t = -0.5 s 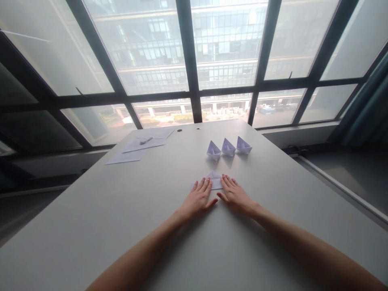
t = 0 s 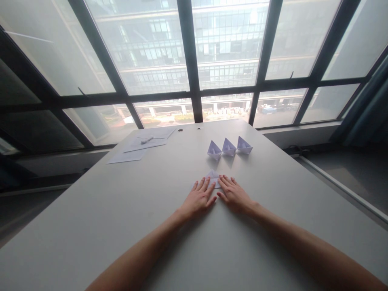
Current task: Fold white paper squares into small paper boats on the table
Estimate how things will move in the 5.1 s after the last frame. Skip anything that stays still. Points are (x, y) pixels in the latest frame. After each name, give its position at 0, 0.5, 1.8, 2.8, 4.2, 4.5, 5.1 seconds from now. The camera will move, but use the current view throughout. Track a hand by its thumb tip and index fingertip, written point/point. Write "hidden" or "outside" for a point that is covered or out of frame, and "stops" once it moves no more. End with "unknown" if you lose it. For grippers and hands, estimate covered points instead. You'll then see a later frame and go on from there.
left hand: (217, 197)/(216, 182) (217, 198)/(215, 182) (208, 190)/(207, 178) (209, 192)/(208, 178) (205, 186)/(205, 187) (206, 186)/(205, 186) (201, 184)/(203, 177)
right hand: (218, 194)/(217, 179) (218, 194)/(213, 182) (225, 187)/(229, 183) (226, 191)/(229, 183) (228, 181)/(227, 179) stops

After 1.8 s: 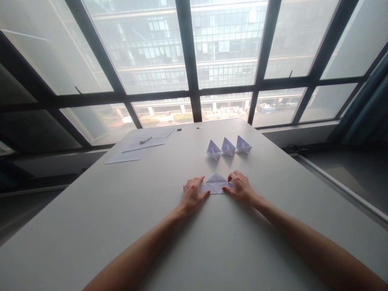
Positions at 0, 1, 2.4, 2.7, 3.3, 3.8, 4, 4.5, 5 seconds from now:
folded white paper: (215, 185) (217, 186) (219, 178) (219, 177) (218, 178) (218, 178) (220, 178) (219, 180) (216, 178)
left hand: (208, 190)/(206, 178) (208, 191)/(208, 178) (204, 186)/(204, 187) (205, 186)/(205, 186) (200, 183)/(202, 176) (202, 182)/(204, 181) (204, 184)/(205, 183) (206, 185)/(208, 186) (203, 183)/(205, 184)
right hand: (224, 187)/(229, 182) (226, 190)/(228, 182) (227, 181)/(227, 179) (227, 181)/(227, 179) (227, 181)/(227, 179) (227, 180)/(227, 179) (227, 180)/(227, 179) (227, 181)/(227, 181) (236, 171)/(233, 171)

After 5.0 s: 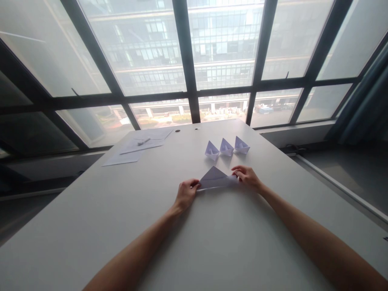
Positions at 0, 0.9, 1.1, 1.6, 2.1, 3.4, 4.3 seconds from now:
left hand: (201, 184)/(204, 185) (201, 184)/(203, 184) (201, 184)/(203, 184) (201, 184)/(203, 185) (200, 183)/(202, 184) (200, 182)/(201, 182) (201, 192)/(207, 189)
right hand: (234, 171)/(231, 172) (229, 182)/(234, 182) (230, 181)/(233, 183) (229, 191)/(231, 187) (231, 177)/(230, 176) (231, 173)/(230, 174) (234, 182)/(228, 175)

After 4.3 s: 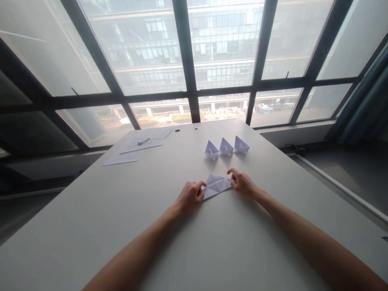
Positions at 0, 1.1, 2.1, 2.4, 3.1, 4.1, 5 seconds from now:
folded white paper: (215, 185) (214, 193) (214, 191) stops
left hand: (201, 192)/(207, 189) (212, 203)/(218, 195) (211, 199)/(217, 187) (211, 200)/(217, 187) (214, 206)/(217, 184) (209, 198)/(214, 188) (211, 213)/(213, 181)
right hand: (234, 181)/(227, 175) (227, 180)/(229, 171) (219, 187)/(221, 174) unknown

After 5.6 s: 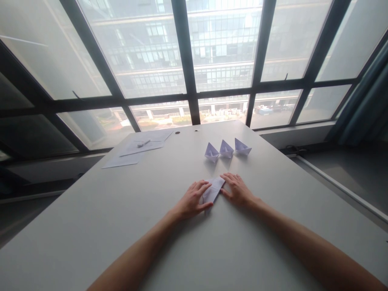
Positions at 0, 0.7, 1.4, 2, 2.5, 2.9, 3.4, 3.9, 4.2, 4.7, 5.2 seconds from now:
folded white paper: (212, 190) (212, 191) (214, 191) (214, 193) (214, 193) (215, 192) (214, 194) (216, 198) stops
left hand: (213, 205)/(213, 185) (213, 209)/(211, 182) (213, 206)/(215, 185) (209, 221)/(212, 183) (208, 222)/(212, 183) (210, 215)/(209, 179) (201, 192)/(212, 187) (211, 201)/(215, 188) (212, 206)/(214, 184) (210, 201)/(216, 192) (210, 201)/(217, 192)
right hand: (222, 190)/(220, 177) (222, 189)/(220, 176) (225, 186)/(223, 175) (227, 184)/(223, 178) (225, 184)/(223, 183) (223, 182)/(221, 175) (224, 195)/(215, 193) (218, 199)/(211, 188) (218, 203)/(211, 185) (217, 203)/(211, 187) (217, 206)/(211, 187)

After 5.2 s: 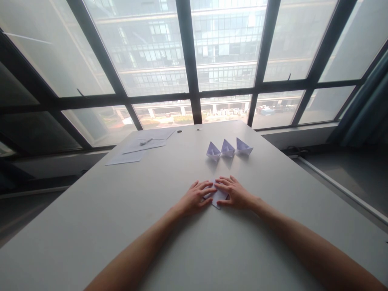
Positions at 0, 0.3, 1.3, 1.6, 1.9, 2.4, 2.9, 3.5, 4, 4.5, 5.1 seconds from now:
left hand: (212, 199)/(218, 190) (212, 199)/(218, 190) (213, 206)/(217, 191) (213, 206)/(215, 185) (213, 204)/(212, 194) (211, 199)/(210, 195) (206, 190)/(209, 187) (206, 190)/(209, 191) (208, 191)/(214, 187) (208, 192)/(213, 189) (209, 192)/(215, 190)
right hand: (218, 204)/(212, 185) (218, 204)/(212, 185) (220, 197)/(213, 185) (222, 196)/(213, 184) (223, 192)/(214, 185) (224, 187)/(222, 190) (223, 185)/(221, 186) (224, 187)/(218, 186) (222, 190)/(217, 188) stops

